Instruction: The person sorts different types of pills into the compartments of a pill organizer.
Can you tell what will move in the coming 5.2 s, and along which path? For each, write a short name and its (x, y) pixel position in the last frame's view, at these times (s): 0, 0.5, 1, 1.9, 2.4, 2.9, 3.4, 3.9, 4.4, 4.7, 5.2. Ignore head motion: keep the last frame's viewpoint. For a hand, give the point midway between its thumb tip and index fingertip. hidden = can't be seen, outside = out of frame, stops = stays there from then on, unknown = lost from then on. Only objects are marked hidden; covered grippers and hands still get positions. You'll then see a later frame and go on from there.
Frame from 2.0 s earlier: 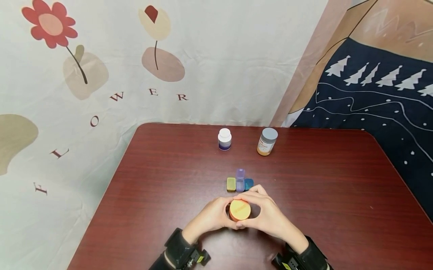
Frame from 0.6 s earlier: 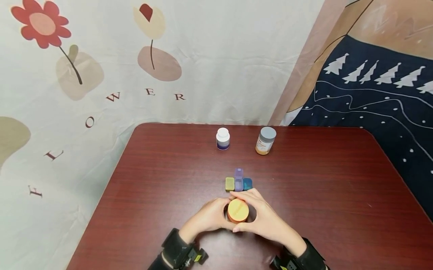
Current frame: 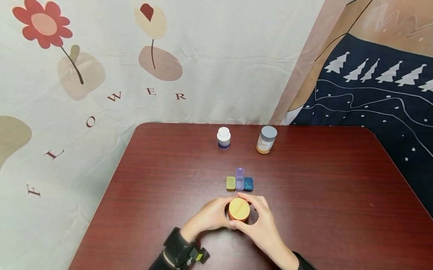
right hand: (235, 211) (234, 212) (233, 215) (242, 215) (238, 211) (237, 211) (241, 209) (245, 214) (238, 212) (234, 211) (234, 213)

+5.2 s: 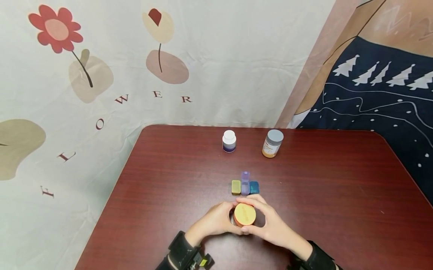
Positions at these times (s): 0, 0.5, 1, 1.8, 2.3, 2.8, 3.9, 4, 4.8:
orange bottle cap: (245, 214) (245, 214) (245, 213) (245, 214) (245, 214) (245, 214) (252, 214) (256, 214) (300, 219)
right hand: (239, 217) (238, 217) (248, 214) (247, 220) (240, 216) (240, 217) (250, 214) (255, 213) (304, 230)

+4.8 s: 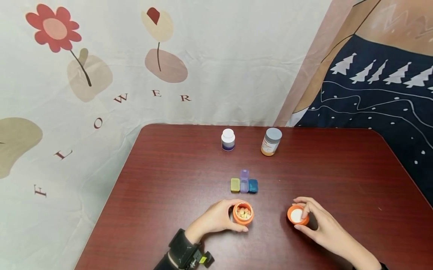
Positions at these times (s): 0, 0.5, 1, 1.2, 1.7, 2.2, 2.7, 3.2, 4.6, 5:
orange pill bottle: (243, 214) (242, 214) (243, 215) (243, 215) (244, 214) (244, 215) (244, 214) (247, 214) (255, 180) (254, 180)
orange bottle cap: (298, 215) (311, 224) stops
left hand: (251, 220) (250, 220) (250, 220) (250, 220) (249, 217) (232, 190) (238, 184) stops
right hand: (302, 227) (311, 234) (309, 236) (307, 235) (290, 222) (257, 217) (243, 216) (246, 216) (258, 181) (259, 181)

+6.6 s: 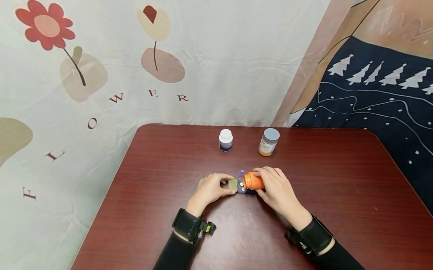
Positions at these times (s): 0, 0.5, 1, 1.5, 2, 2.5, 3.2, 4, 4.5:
orange pill bottle: (254, 181) (257, 180) (261, 179) (265, 180) (265, 186) (260, 198) (250, 217) (248, 212) (248, 212)
right hand: (258, 182) (260, 183) (263, 181) (265, 180) (265, 187) (259, 201) (248, 219) (248, 213) (248, 210)

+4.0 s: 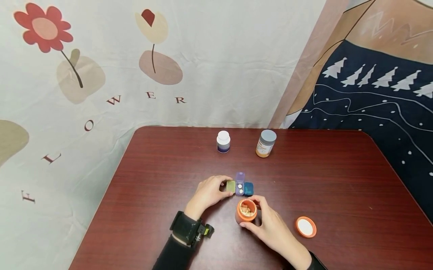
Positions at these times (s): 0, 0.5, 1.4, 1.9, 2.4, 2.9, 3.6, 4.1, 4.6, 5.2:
orange bottle cap: (305, 227) (305, 227) (306, 227) (305, 226) (276, 206) (263, 191) (248, 202) (248, 206) stops
left hand: (234, 187) (230, 181) (251, 214) stops
right hand: (246, 214) (246, 211) (296, 231) (300, 230) (271, 208) (260, 193) (252, 209) (251, 211) (249, 208) (248, 208)

